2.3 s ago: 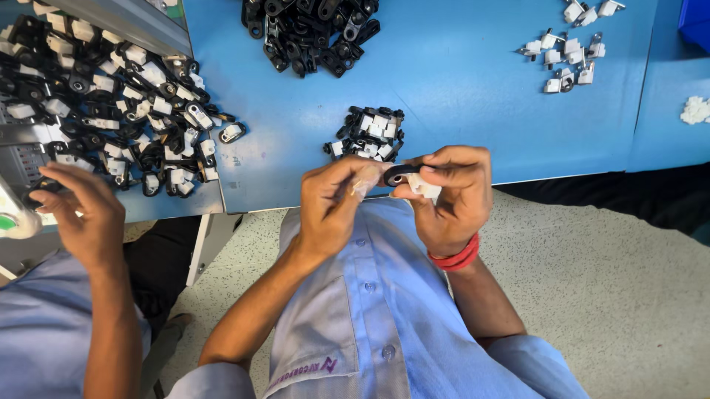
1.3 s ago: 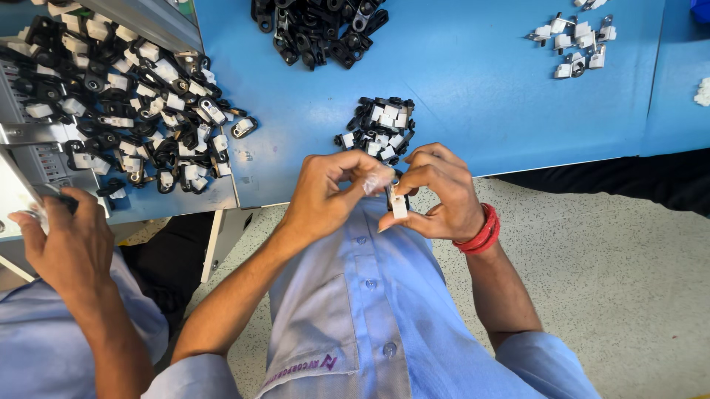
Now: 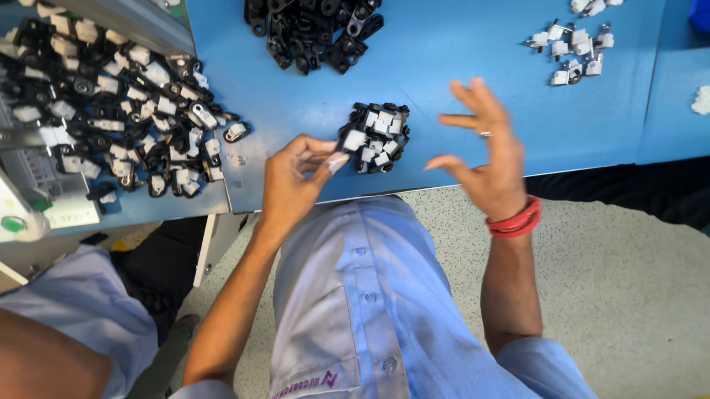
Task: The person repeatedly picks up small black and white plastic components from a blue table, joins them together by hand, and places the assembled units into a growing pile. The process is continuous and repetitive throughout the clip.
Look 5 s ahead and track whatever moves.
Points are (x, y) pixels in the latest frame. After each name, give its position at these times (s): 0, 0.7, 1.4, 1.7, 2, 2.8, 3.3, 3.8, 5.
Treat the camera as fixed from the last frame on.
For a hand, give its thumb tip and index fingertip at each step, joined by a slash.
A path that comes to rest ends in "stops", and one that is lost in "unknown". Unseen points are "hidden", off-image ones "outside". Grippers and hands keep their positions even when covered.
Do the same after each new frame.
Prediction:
black and white assembled clip: hidden hidden (385, 181) (385, 181) (385, 181) (385, 181) (394, 166) (402, 150) hidden
small heap of assembled clips: (377, 136) (370, 125) (359, 132) (365, 134) (369, 133) (374, 125) (385, 122) (385, 122) (387, 133)
left hand: (337, 160)/(336, 144) (332, 164)/(324, 162) (328, 161)/(321, 157) (332, 161)/(327, 154) (335, 152)/(332, 144) (343, 155)/(333, 137) (355, 156)/(352, 145) (344, 152)/(341, 142) (379, 164)/(362, 103)
right hand: (425, 163)/(473, 86) (357, 162)/(372, 138) (361, 129)/(374, 125) (359, 122)/(364, 102) (363, 98)/(376, 86) (390, 109)/(400, 88) (399, 170)/(403, 150) (397, 158)/(399, 143) (413, 157)/(415, 147)

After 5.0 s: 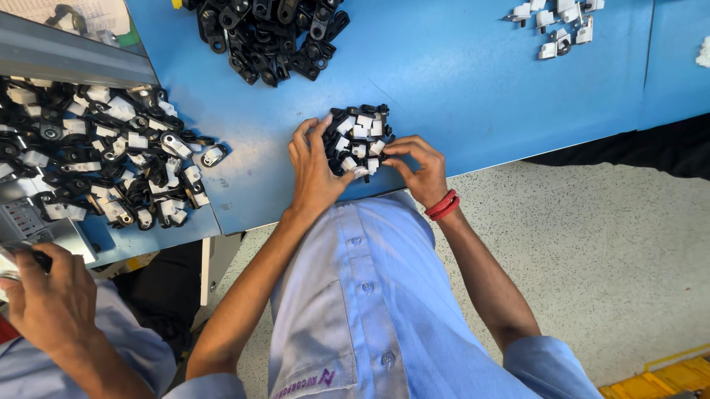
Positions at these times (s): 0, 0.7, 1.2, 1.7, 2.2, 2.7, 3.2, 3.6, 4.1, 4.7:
small heap of assembled clips: (358, 140) (358, 137) (340, 138) stops
bunch of white plastic parts: (556, 24) (556, 24) outside (464, 6) (439, 68) stops
black oval plastic part: hidden hidden hidden hidden hidden (347, 135) (343, 207) (352, 186) (363, 201) (363, 174)
white block with metal tab: hidden hidden hidden hidden outside (355, 123) (352, 213) (364, 184) (375, 200) (375, 177)
left hand: (355, 172)/(325, 115) (359, 174)/(325, 112) (325, 129)/(287, 100) (347, 103)/(331, 82) (341, 28)/(334, 20) (336, 141)/(336, 108) (335, 194)/(352, 199) (350, 204)/(342, 192) (357, 197)/(367, 192) (352, 176)/(361, 172)
right hand: (388, 161)/(388, 150) (409, 144)/(410, 137) (507, 32)/outside (437, 26)/outside outside (354, 138)/(358, 105) (362, 209)/(356, 209) (360, 195)/(355, 172) (362, 211)/(372, 188) (368, 178)/(374, 164)

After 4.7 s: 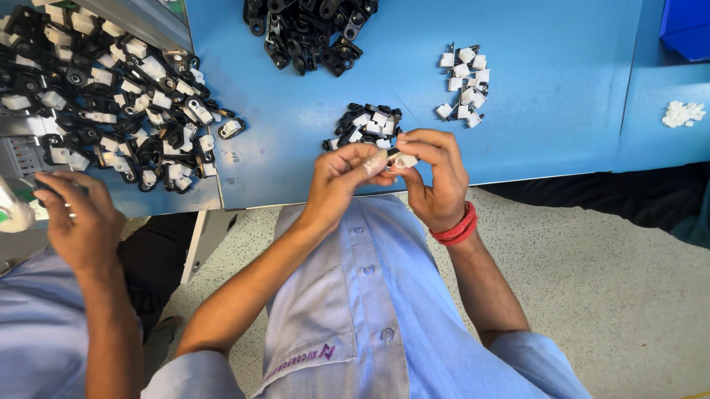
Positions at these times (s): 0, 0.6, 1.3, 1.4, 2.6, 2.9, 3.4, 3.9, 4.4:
black oval plastic part: (394, 155) (378, 181) (395, 160) (398, 155) hidden hidden hidden hidden hidden
white block with metal tab: (405, 161) (385, 187) (398, 182) (395, 177) hidden hidden hidden hidden hidden
black oval plastic part: hidden hidden hidden hidden hidden hidden (395, 143) (386, 190) (392, 168)
white block with metal tab: (444, 110) (444, 110) (444, 110) (444, 110) (435, 108) (429, 116) (412, 138) (400, 177) (401, 170)
left hand: (380, 158)/(389, 157) (366, 161)/(366, 163) (385, 178)/(393, 150) (380, 167)/(388, 146) (346, 58)/(352, 37) (357, 54)/(355, 43) (381, 141)/(394, 123) (377, 173)/(382, 169) (381, 186)/(373, 180)
right hand: (400, 159)/(412, 144) (377, 195)/(384, 171) (380, 201)/(404, 165) (381, 198)/(407, 163) (425, 114)/(425, 94) (436, 118)/(432, 105) (405, 144)/(421, 128) (397, 182)/(403, 165) (395, 180)/(405, 160)

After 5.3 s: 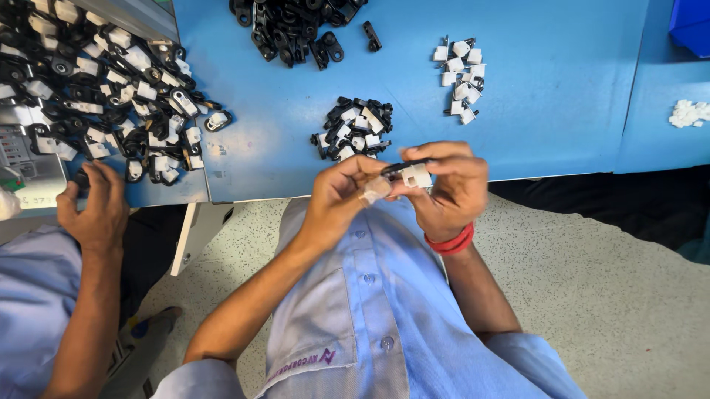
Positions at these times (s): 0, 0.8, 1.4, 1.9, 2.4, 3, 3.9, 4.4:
black oval plastic part: (399, 168) (386, 171) (394, 151) (331, 134) hidden hidden hidden hidden
white block with metal tab: (416, 176) (388, 193) (399, 171) (346, 123) hidden hidden hidden hidden
black oval plastic part: hidden hidden hidden hidden hidden (360, 134) (366, 212) (379, 170)
white block with metal tab: (456, 107) (456, 107) (456, 107) (456, 107) (456, 107) (442, 133) (391, 211) (389, 177)
left hand: (379, 180)/(385, 173) (365, 165)/(373, 158) (365, 168)/(377, 149) (326, 145)/(327, 130) (358, 86)/(364, 65) (349, 130)/(354, 112) (364, 185)/(380, 199) (369, 182)/(373, 157)
right hand: (386, 185)/(425, 165) (372, 208)/(391, 176) (383, 183)/(402, 154) (407, 172)/(416, 131) (466, 130)/(478, 114) (424, 139)/(442, 128) (392, 202)/(385, 192) (383, 189)/(394, 155)

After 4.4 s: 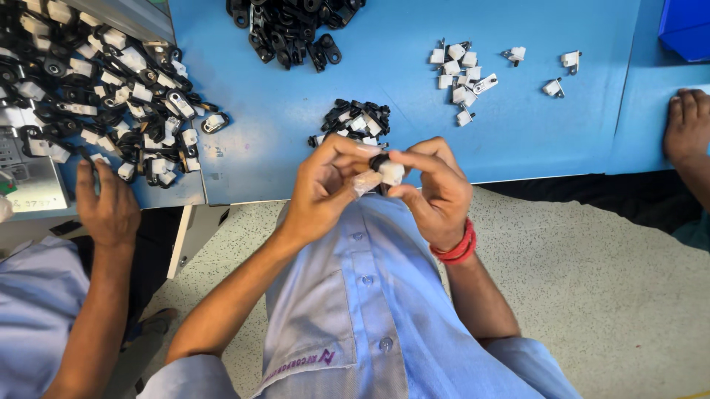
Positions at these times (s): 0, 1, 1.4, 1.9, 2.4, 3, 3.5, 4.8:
black oval plastic part: (379, 166) (391, 166) (368, 186) (376, 167) (444, 118) hidden hidden hidden
white block with metal tab: (392, 173) (413, 174) (375, 193) (376, 192) (450, 128) hidden hidden hidden
left hand: (370, 179)/(373, 153) (363, 170)/(370, 162) (359, 164)/(365, 163) (360, 182)/(371, 163) (329, 163)/(335, 137) (348, 189)/(344, 169) (342, 86)/(349, 53) (397, 84)/(397, 73)
right hand: (384, 186)/(394, 151) (385, 177)/(415, 162) (366, 205)/(376, 177) (366, 211)/(386, 174) (428, 143)/(443, 124) (384, 145)/(417, 119) (454, 124)/(470, 113) (460, 113)/(462, 102)

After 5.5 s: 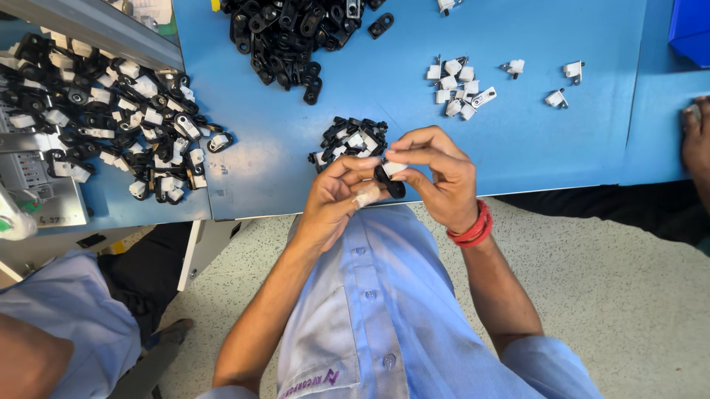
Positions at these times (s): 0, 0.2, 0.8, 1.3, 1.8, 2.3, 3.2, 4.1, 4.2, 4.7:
black oval plastic part: (390, 183) (366, 198) (363, 175) (367, 178) (361, 180) (378, 184) (369, 196) (358, 221) (359, 221) (386, 166)
white block with metal tab: (395, 168) (385, 194) (377, 176) (382, 186) (380, 179) (404, 193) (381, 224) (358, 229) (356, 219) (383, 160)
left hand: (371, 200)/(372, 165) (358, 187)/(379, 181) (360, 189)/(352, 174) (344, 195)/(352, 186) (346, 177)/(348, 172) (350, 183)/(361, 184) (357, 210)/(367, 188) (347, 214)/(363, 206) (349, 213)/(367, 207) (360, 189)/(367, 179)
right hand: (395, 174)/(391, 155) (389, 192)/(379, 183) (368, 187)/(374, 157) (367, 199)/(389, 182) (360, 191)/(379, 165) (372, 186)/(403, 176) (354, 236)/(376, 208) (356, 240)/(355, 207) (361, 237)/(358, 204) (392, 173)/(393, 161)

